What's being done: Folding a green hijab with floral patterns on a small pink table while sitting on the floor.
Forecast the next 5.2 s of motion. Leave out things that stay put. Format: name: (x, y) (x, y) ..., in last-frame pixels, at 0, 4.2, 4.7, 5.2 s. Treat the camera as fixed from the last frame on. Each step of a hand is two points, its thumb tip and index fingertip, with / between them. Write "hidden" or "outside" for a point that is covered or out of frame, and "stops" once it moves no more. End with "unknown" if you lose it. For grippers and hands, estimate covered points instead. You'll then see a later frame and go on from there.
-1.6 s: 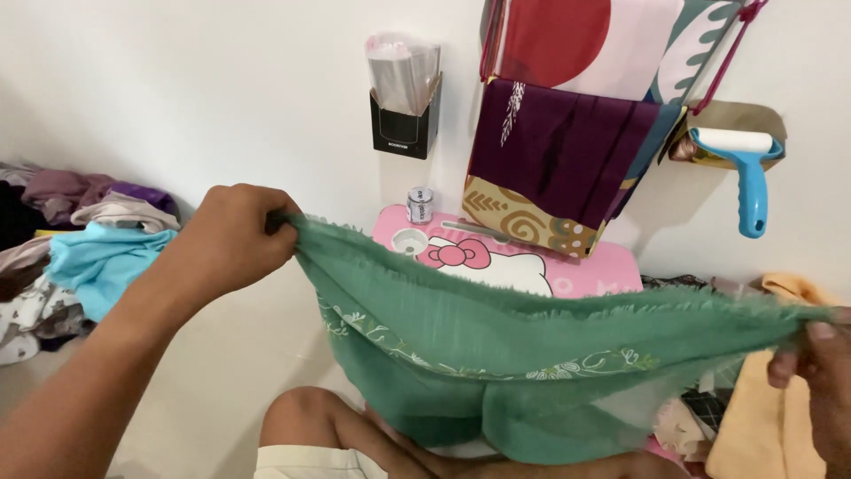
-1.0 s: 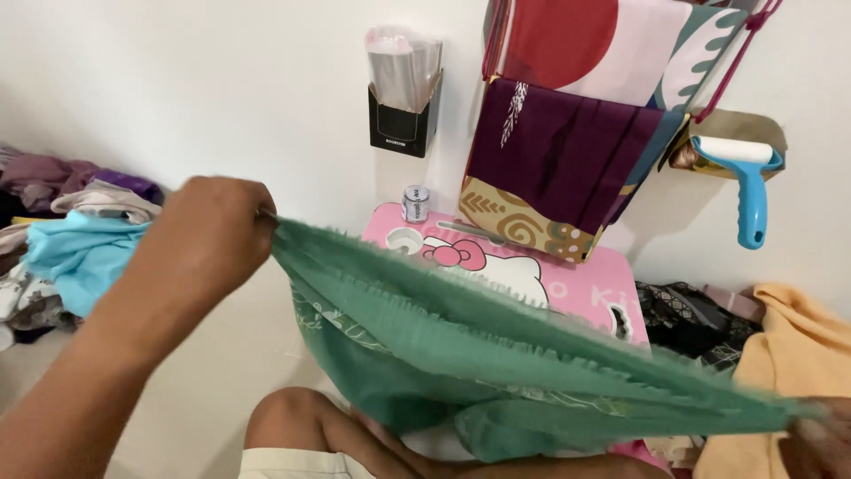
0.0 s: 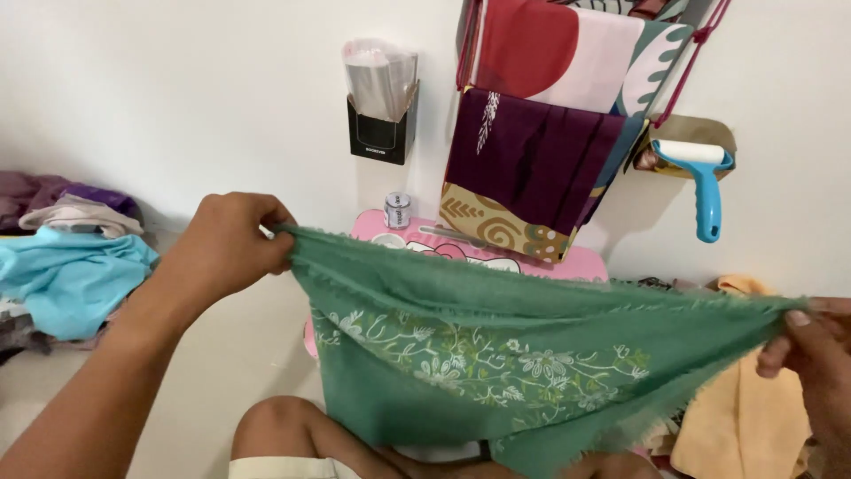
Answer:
green floral hijab: (492, 357) (522, 318) (435, 377) (507, 359)
left hand: (277, 246)/(287, 243) (281, 186)/(286, 180) (85, 216)/(119, 202) (314, 215)/(313, 208)

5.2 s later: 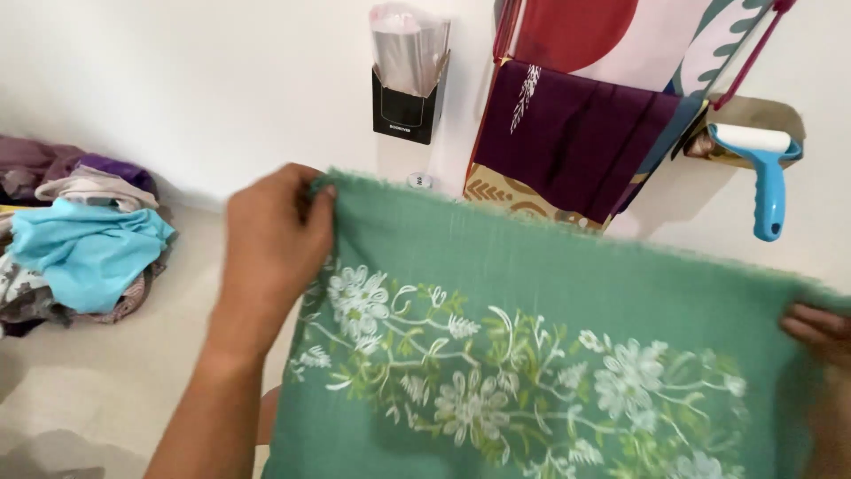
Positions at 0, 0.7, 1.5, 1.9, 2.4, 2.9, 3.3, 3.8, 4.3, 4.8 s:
green floral hijab: (532, 366) (480, 346) stops
left hand: (323, 197)/(322, 189) (390, 295)/(375, 260) (411, 288)/(388, 251) (392, 275)/(362, 246) (374, 258)/(364, 257) (362, 260)/(356, 257) (414, 279)/(414, 261) (404, 278)/(386, 244) (405, 281)/(379, 241) (405, 276)/(374, 238)
right hand: (846, 341)/(822, 314) (633, 298)/(646, 296) (629, 302)/(644, 297) (628, 302)/(644, 298) (630, 300)/(644, 293) (629, 302)/(644, 296) (629, 304)/(639, 297) (627, 305)/(640, 299) (633, 304)/(643, 299) (638, 300)/(648, 298)

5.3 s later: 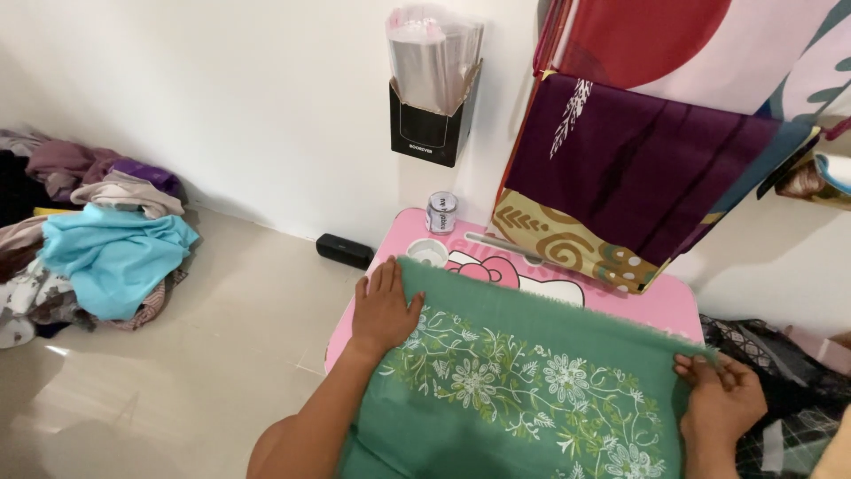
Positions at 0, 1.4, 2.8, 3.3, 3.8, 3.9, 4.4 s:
green floral hijab: (515, 395) (512, 401) outside (608, 463) (578, 438) (534, 407) (513, 367)
left hand: (420, 293)/(392, 265) (394, 280)/(390, 271) outside unknown

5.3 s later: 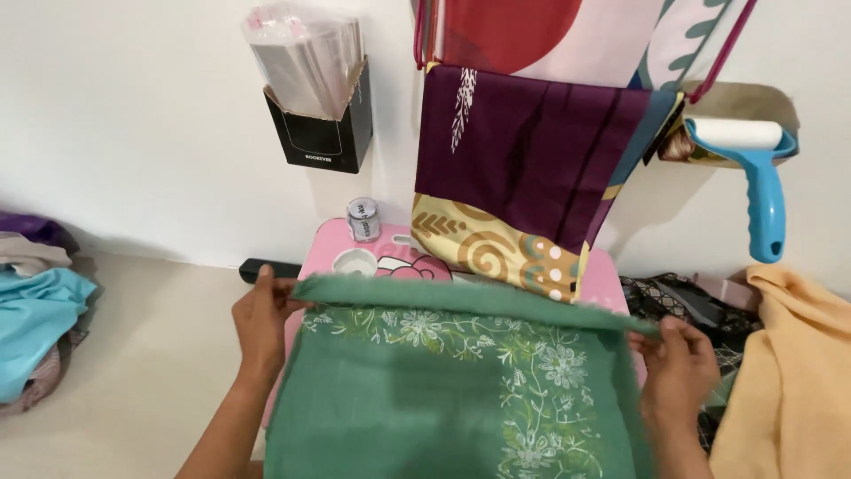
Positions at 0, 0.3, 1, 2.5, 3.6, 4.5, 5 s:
green floral hijab: (459, 392) (465, 437) (463, 458) (455, 390) (456, 392) (464, 381) (459, 391)
left hand: (265, 273)/(298, 286) (281, 349)/(282, 340) (301, 372)/(295, 350) (355, 368)/(360, 336) (332, 335)/(353, 305) (309, 362)/(320, 308) (303, 322)/(311, 291)
right hand: (670, 330)/(672, 326) (686, 405)/(684, 396) (660, 437)/(673, 425) (501, 375)/(509, 332) (442, 360)/(453, 344) (563, 382)/(568, 381) (576, 371)/(584, 368)

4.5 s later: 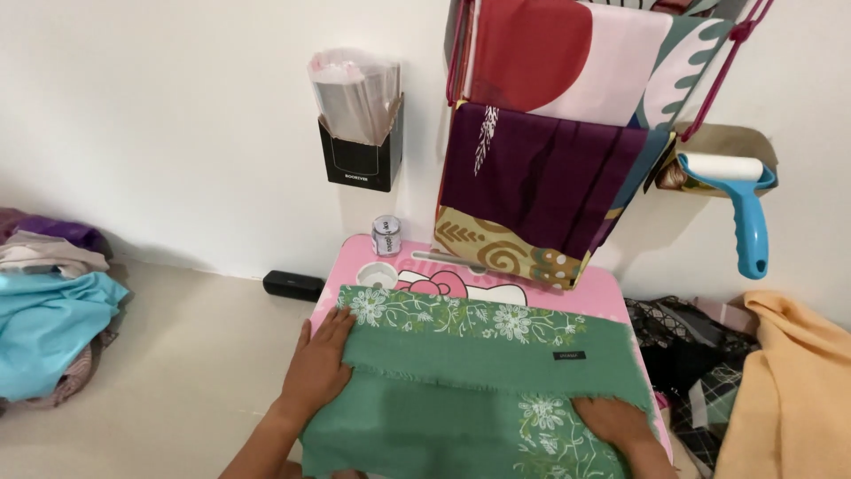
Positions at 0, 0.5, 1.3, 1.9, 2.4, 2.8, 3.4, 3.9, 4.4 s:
left hand: (340, 366)/(351, 316) (338, 326)/(344, 300) (343, 293)/(336, 312) (389, 373)/(373, 335) (374, 378)/(350, 327) (368, 304)/(344, 271) (360, 301)/(357, 280) (316, 338)/(328, 323) (311, 357)/(320, 340)
right hand: (574, 394)/(578, 395) (587, 380)/(594, 380) (624, 334)/(611, 337) (576, 371)/(589, 403) (572, 377)/(595, 401) (612, 358)/(608, 361) (616, 360)/(640, 338) (625, 379)/(632, 358) (637, 387)/(640, 368)

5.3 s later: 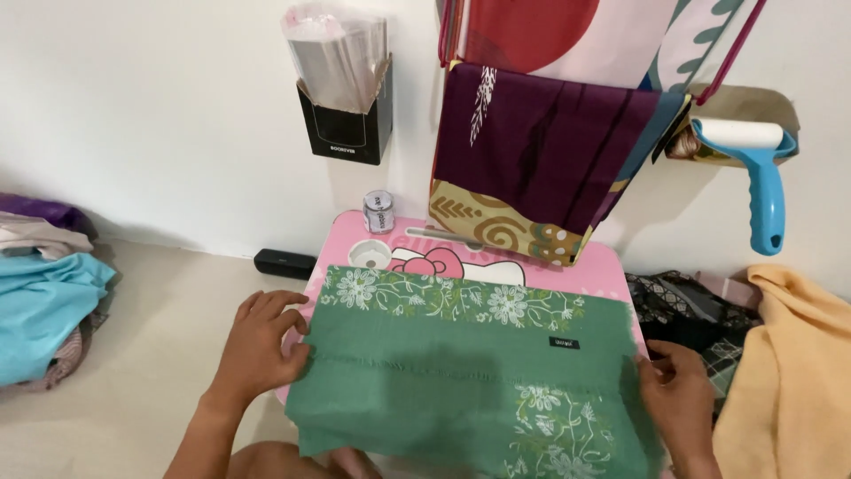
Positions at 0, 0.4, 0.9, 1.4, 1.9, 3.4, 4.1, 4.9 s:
green floral hijab: (472, 373) (470, 371) (467, 358) (468, 365) (467, 375) (470, 405) (472, 391) (467, 338)
left hand: (301, 346)/(302, 337) (439, 317)/(435, 282) (385, 301)/(365, 260) (380, 295)/(358, 264) (296, 368)/(275, 347) (262, 478)/(261, 445) outside/(276, 454) (319, 309)/(314, 304)
right hand: (638, 362)/(645, 349) (452, 323)/(457, 288) (551, 327)/(579, 295) (555, 317)/(581, 295) (652, 408)/(696, 400) outside/(468, 453) outside (635, 373)/(636, 367)

